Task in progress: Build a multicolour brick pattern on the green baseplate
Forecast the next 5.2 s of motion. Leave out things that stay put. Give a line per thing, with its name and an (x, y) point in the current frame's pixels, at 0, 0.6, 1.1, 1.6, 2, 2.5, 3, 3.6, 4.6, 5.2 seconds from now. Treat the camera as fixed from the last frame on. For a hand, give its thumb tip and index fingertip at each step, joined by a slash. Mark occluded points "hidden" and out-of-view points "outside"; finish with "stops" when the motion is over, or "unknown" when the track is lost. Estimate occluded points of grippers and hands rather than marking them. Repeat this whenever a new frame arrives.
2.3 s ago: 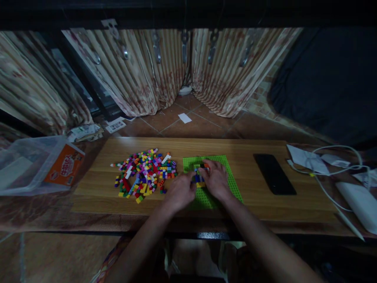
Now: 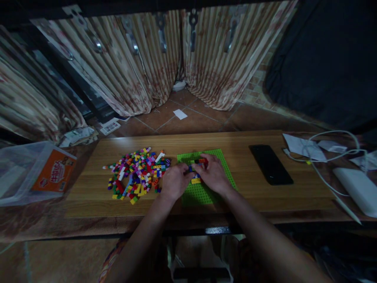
long white brick: (159, 157) (159, 157) (159, 157) (159, 157) (160, 157) (160, 158) (184, 161) (196, 171) (200, 174) (199, 174)
left hand: (193, 173)/(189, 175) (193, 174)/(189, 175) (172, 162)/(173, 162) (158, 158)/(159, 159) (157, 163)/(160, 160) (156, 165)/(160, 163) (180, 166)/(184, 168) (188, 169)/(192, 170) (194, 175)/(191, 177) (195, 175)/(190, 175)
right hand: (194, 164)/(199, 156) (190, 166)/(196, 159) (194, 163)/(199, 159) (198, 163)/(198, 158) (199, 163)/(199, 159) (199, 163)/(198, 159) (208, 155)/(204, 151) (204, 170)/(200, 172) (208, 169)/(208, 164) (203, 170)/(208, 163)

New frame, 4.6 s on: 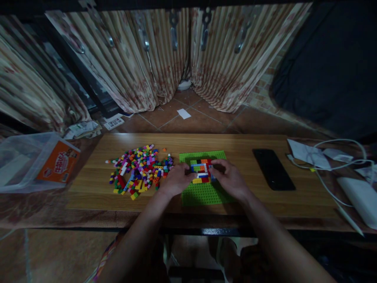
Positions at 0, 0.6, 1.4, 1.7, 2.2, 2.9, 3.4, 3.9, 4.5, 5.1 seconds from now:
yellow brick: hidden hidden hidden hidden hidden (185, 166) (198, 170) stops
left hand: (196, 174)/(192, 177) (196, 174)/(191, 174) (182, 167)/(182, 168) (154, 166)/(160, 165) (153, 171)/(158, 171) (183, 168)/(185, 169) (196, 166)/(195, 173) (192, 168)/(192, 173) stops
right hand: (210, 169)/(210, 164) (205, 170)/(210, 164) (209, 166)/(209, 165) (209, 164)/(209, 163) (208, 164)/(208, 164) (206, 167)/(202, 163) (204, 172)/(199, 170) (202, 173)/(198, 173) (201, 173)/(197, 172) (207, 166)/(207, 158)

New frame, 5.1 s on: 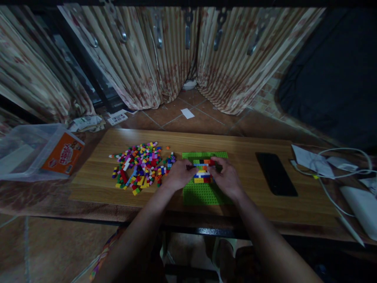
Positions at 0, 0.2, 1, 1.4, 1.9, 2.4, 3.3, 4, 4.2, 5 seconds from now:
small pale brick: hidden hidden hidden hidden hidden hidden hidden hidden (162, 166) (203, 167)
left hand: (196, 168)/(195, 173) (197, 168)/(195, 173) (198, 169)/(195, 173) (198, 169)/(194, 173) (160, 161)/(163, 164) (158, 169)/(164, 167) (157, 165)/(159, 169) (163, 166)/(163, 169) (158, 167)/(160, 169) (206, 169)/(203, 162)
right hand: (210, 166)/(210, 159) (208, 167)/(209, 159) (205, 168)/(207, 158) (212, 163)/(210, 158) (219, 157)/(216, 157) (216, 159)/(213, 159) (215, 159)/(212, 160) (216, 159)/(213, 159) (216, 159)/(213, 159) (208, 168)/(201, 165)

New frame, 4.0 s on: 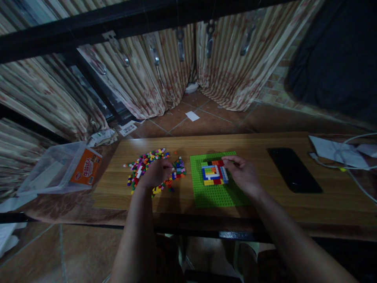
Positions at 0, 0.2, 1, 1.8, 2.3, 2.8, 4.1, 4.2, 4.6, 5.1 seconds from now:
small pale brick: hidden (172, 170) (211, 169) (211, 168) (217, 168) (213, 171) (210, 171) stops
left hand: (172, 171)/(173, 174) (168, 172)/(170, 173) (213, 170)/(210, 164) (208, 169)/(208, 167) (206, 170)/(208, 169) (205, 171)/(207, 170) (184, 161)/(186, 162) (178, 160)/(180, 162) (165, 179)/(169, 177) (173, 182)/(171, 181)
right hand: (224, 160)/(221, 160) (224, 160)/(221, 160) (216, 170)/(209, 167) (216, 170)/(213, 170) (219, 170)/(215, 170) (218, 172)/(210, 169) (216, 169)/(218, 159) stops

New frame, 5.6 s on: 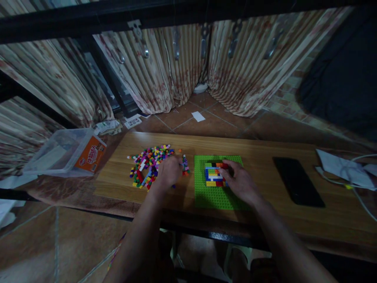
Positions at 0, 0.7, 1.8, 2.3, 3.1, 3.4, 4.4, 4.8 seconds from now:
small light blue brick: hidden (214, 165) (208, 180) (207, 178) (198, 175) hidden hidden hidden
left hand: (181, 167)/(183, 168) (217, 172)/(215, 164) (208, 183)/(207, 178) (212, 179)/(206, 176) (195, 177)/(200, 177) (186, 174)/(192, 176) (202, 179)/(205, 184) (203, 176)/(204, 181)
right hand: (222, 168)/(222, 161) (218, 171)/(215, 169) (234, 165)/(232, 165) (233, 167)/(229, 166) (215, 180)/(209, 177) (210, 180)/(204, 177) (211, 181)/(209, 183) (212, 180)/(211, 184)

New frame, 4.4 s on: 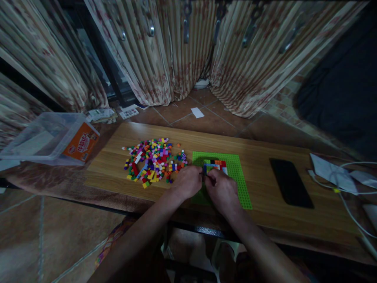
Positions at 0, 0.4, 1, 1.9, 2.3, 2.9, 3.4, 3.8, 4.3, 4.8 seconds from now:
small grey-blue brick: hidden hidden hidden hidden hidden hidden hidden (136, 159) (206, 170) (215, 171)
left hand: (200, 175)/(202, 180) (200, 172)/(201, 178) (201, 171)/(203, 177) (206, 169)/(203, 175) (208, 173)/(205, 176) (169, 159)/(168, 161) (139, 176)/(139, 174) (136, 164)/(135, 163) (203, 173)/(205, 173) (215, 177)/(214, 179)
right hand: (208, 177)/(206, 179) (210, 177)/(208, 180) (211, 173)/(209, 178) (228, 168)/(225, 165) (227, 168)/(226, 166) (226, 168)/(226, 167) (224, 168)/(225, 168) (224, 166)/(224, 166) stops

